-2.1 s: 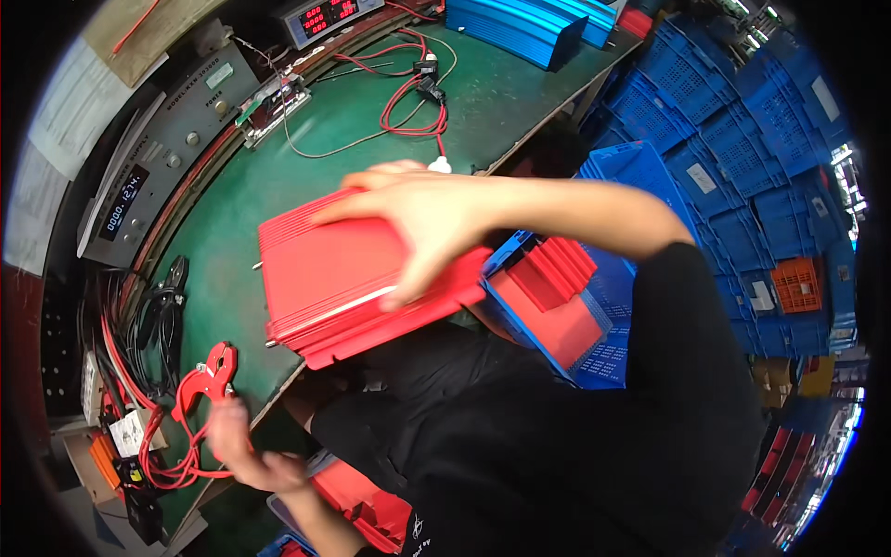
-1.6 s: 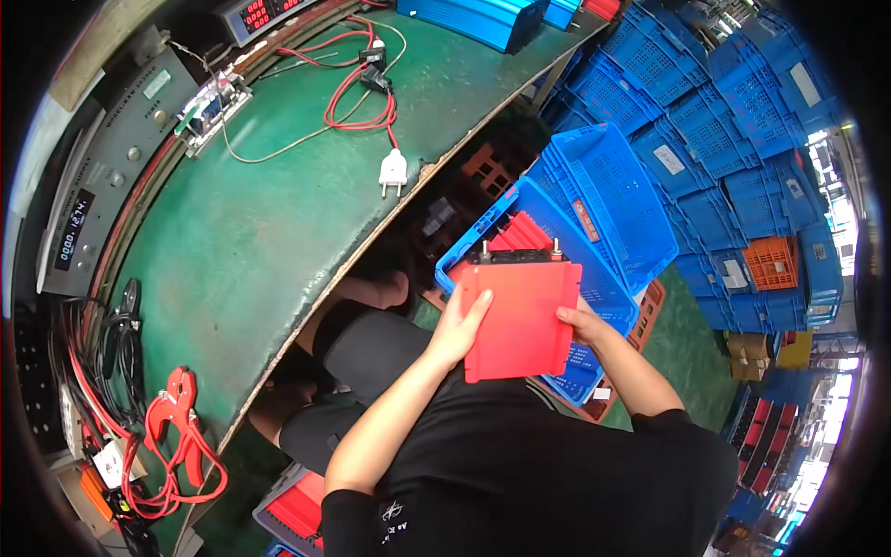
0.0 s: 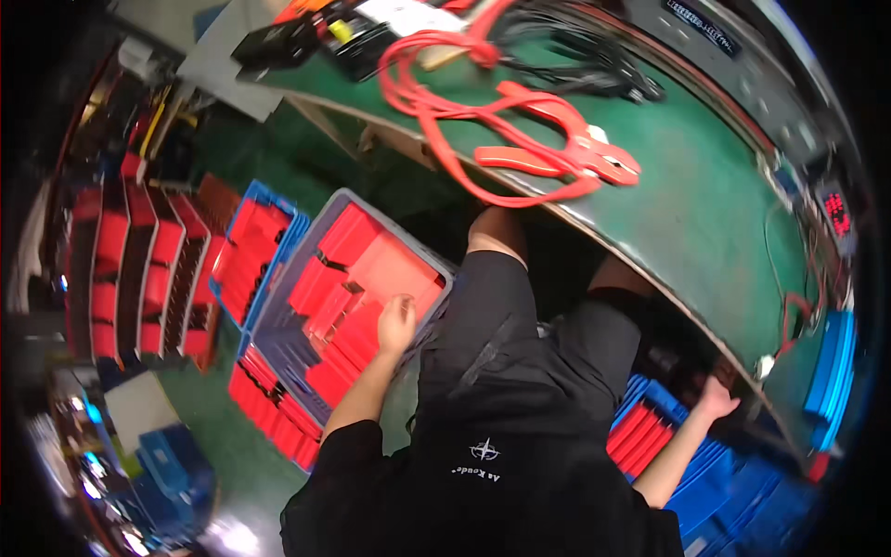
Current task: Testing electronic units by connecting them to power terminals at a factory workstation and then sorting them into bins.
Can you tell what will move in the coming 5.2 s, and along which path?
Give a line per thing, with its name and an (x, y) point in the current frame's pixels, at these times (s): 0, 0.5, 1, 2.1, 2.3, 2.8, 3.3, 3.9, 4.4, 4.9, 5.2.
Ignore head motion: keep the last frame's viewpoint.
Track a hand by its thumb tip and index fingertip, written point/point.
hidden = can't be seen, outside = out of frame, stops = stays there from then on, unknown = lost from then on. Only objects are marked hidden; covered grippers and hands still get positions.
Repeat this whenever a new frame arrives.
red power inverter: (361, 329) (372, 336) (373, 332) (746, 258) (729, 247) (718, 240) (718, 240) (726, 195) (717, 186) stops
red clamp with cable: (578, 149) (578, 149) (578, 149) (578, 149) (578, 149) (578, 149) (578, 149) (578, 149) (578, 149) (574, 162) (611, 158)
black clamp with cable: (620, 81) (620, 81) (620, 81) (620, 81) (620, 81) (620, 81) (620, 81) (636, 100) (671, 109) stops
left hand: (410, 306)/(406, 302) (381, 328)/(362, 336) (380, 332)/(374, 337) (705, 306)/(694, 289) (659, 364)/(640, 356) (567, 339)/(555, 342) (613, 276)/(602, 279) (598, 119)/(605, 67) (579, 89)/(581, 63) (551, 188)/(560, 111) (582, 181)/(590, 114)
right hand: (744, 392)/(741, 360) (786, 354)/(780, 335) (758, 371)/(759, 346) (749, 306)/(786, 259) (714, 323)/(754, 265) (768, 286)/(791, 260) (768, 263)/(783, 222) (738, 181)/(748, 155) (733, 172)/(745, 149) stops

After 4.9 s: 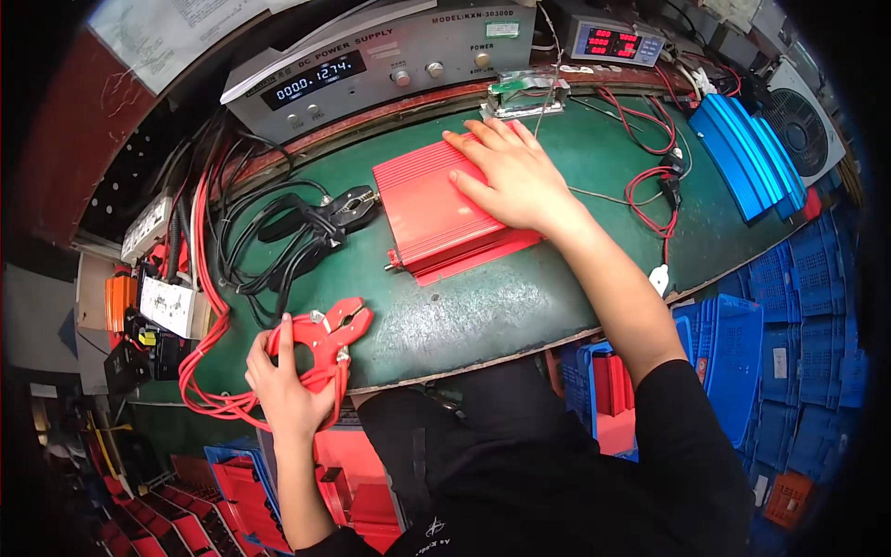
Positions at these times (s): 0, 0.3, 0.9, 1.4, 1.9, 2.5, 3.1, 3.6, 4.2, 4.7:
red power inverter: (451, 207) (453, 207) (450, 243) (450, 243) (447, 257) (449, 249) (458, 249) (443, 258) stops
red clamp with cable: (326, 338) (351, 296) (306, 309) stops
white plug with red wires: (659, 280) (659, 280) (659, 280) (659, 280) (659, 280) (544, 189) (558, 209) (549, 218) stops
left hand: (336, 363)/(283, 314) (351, 334)/(304, 285) (298, 331)/(257, 281) (375, 292)/(358, 234) (533, 183)/(515, 181) (529, 170)/(516, 178) (529, 159)/(516, 172) (528, 171)/(516, 173) (525, 176)/(514, 176) (528, 178)/(515, 177)
right hand: (456, 173)/(454, 130) (453, 172)/(449, 130) (566, 191)/(558, 149) (535, 163)/(530, 156) (653, 252)/(645, 229) (556, 212)/(553, 187) (567, 224)/(561, 198) (548, 240)/(551, 213) stops

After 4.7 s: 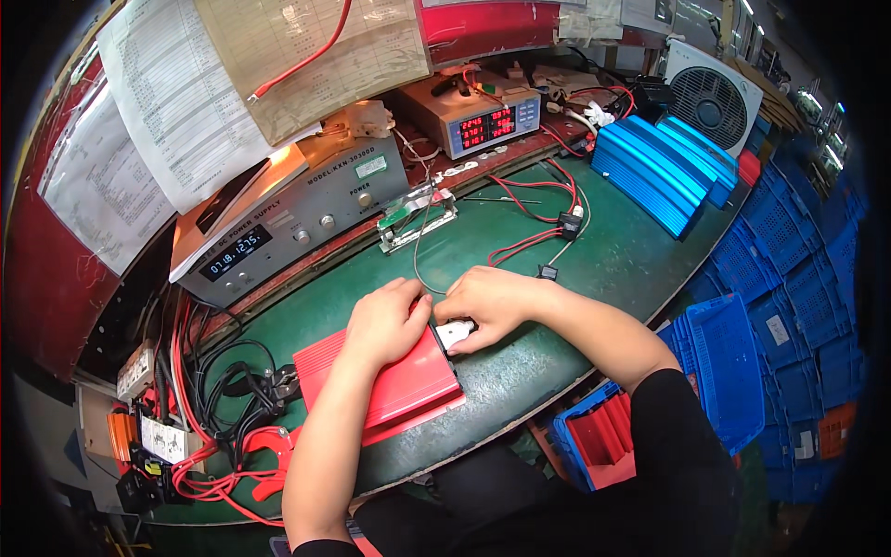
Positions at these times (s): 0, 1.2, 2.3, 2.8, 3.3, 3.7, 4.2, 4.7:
red power inverter: (379, 379) (375, 387) (371, 379) (372, 373) (400, 366) (406, 365) (410, 361) (399, 361)
black clamp with cable: (271, 390) (271, 390) (271, 390) (271, 390) (271, 390) (298, 392) (304, 393) (282, 375)
white plug with red wires: (454, 333) (458, 366) (453, 367) (482, 348) hidden hidden hidden hidden
left hand: (427, 300)/(420, 300) (431, 311)/(422, 309) (425, 305)/(413, 309) (424, 303)/(409, 294) (423, 393)/(401, 346) (253, 447)/(247, 395) (270, 448)/(253, 383) (275, 425)/(250, 358)
right hand: (456, 351)/(454, 324) (458, 369)/(482, 376) (456, 386)/(458, 358) (485, 363)/(487, 343) (443, 376)/(398, 338) (461, 394)/(404, 347) (463, 392)/(410, 348) (453, 394)/(405, 345)

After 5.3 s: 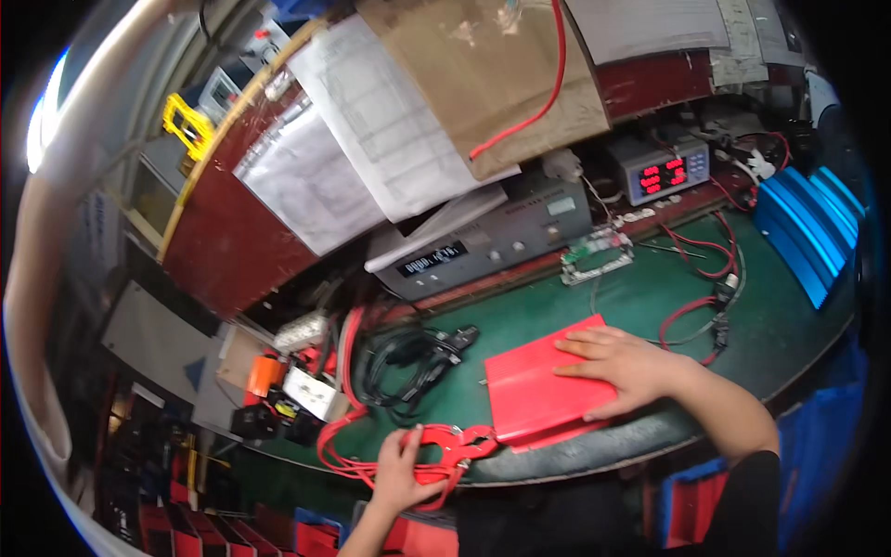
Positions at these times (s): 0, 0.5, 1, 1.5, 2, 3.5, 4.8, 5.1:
red power inverter: (550, 384) (547, 386) (695, 421) (691, 535) (674, 516) hidden (678, 523) (678, 523)
red power inverter: hidden hidden hidden hidden hidden outside outside (547, 533)
left hand: (444, 478)/(419, 425) (417, 460)/(396, 431) (535, 516)/(546, 453) (653, 528)/(673, 495) (623, 501)/(628, 492) outside outside/(434, 549) (549, 547)/(534, 481)
right hand: (588, 418)/(563, 368) (556, 428)/(512, 367) (750, 432)/(716, 395) (710, 545)/(726, 524) (661, 524)/(687, 505) (704, 481)/(703, 482) outside/(473, 540) outside/(575, 505)

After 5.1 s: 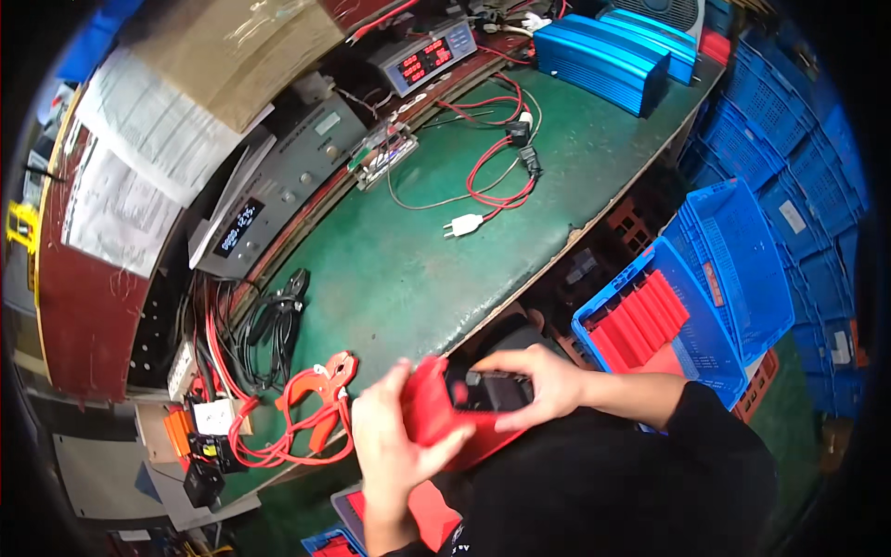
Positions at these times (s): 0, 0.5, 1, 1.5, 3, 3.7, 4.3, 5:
red power inverter: (459, 414) (437, 316) (407, 289) (348, 255) (362, 253) (358, 252) (358, 254) (368, 265)
left hand: (472, 427)/(404, 367) (463, 361)/(421, 312) (437, 324)/(391, 279) (292, 329)/(260, 308) (322, 409)/(300, 386) (351, 410)/(302, 380) (334, 396)/(293, 366) (334, 398)/(293, 371)
right hand: (501, 430)/(471, 375) (475, 268)/(472, 230) (466, 219)/(455, 188) (356, 251)/(333, 232) (347, 267)/(339, 235) (347, 267)/(340, 235) (346, 264)/(336, 235) (358, 284)/(346, 255)

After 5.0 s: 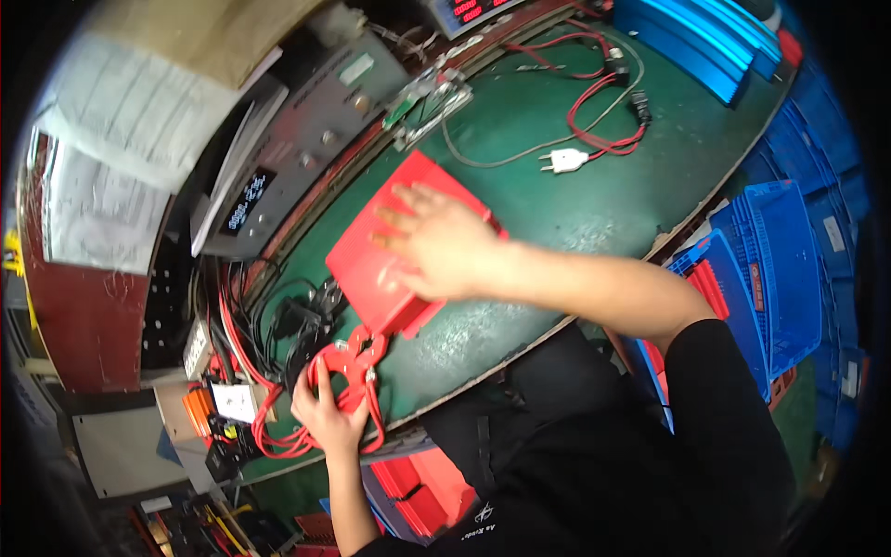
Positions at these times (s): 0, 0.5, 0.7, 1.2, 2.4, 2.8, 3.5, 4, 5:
red power inverter: (411, 246) (418, 273) (425, 274) (414, 283) (439, 261) (427, 278) (426, 274) (423, 274) (439, 265)
red clamp with cable: (355, 362) (323, 385) stops
white plug with red wires: (567, 160) (548, 159) (509, 182) (490, 202) (488, 203) (488, 210) (486, 207) (486, 207) (495, 202)
left hand: (366, 390)/(320, 362) (352, 370)/(335, 338) (433, 205)/(433, 187) (453, 169)/(442, 181) (468, 162)/(460, 178) (465, 165)/(459, 175) (464, 165)/(454, 177) (465, 164)/(452, 178) (476, 161)/(465, 171)
right hand: (400, 272)/(383, 234) (548, 172)/(567, 152) (517, 194)/(513, 163) (498, 225)/(483, 198) (498, 225)/(478, 196) (492, 231)/(476, 203) (493, 230)/(475, 202) (492, 232)/(474, 204) (503, 223)/(486, 193)

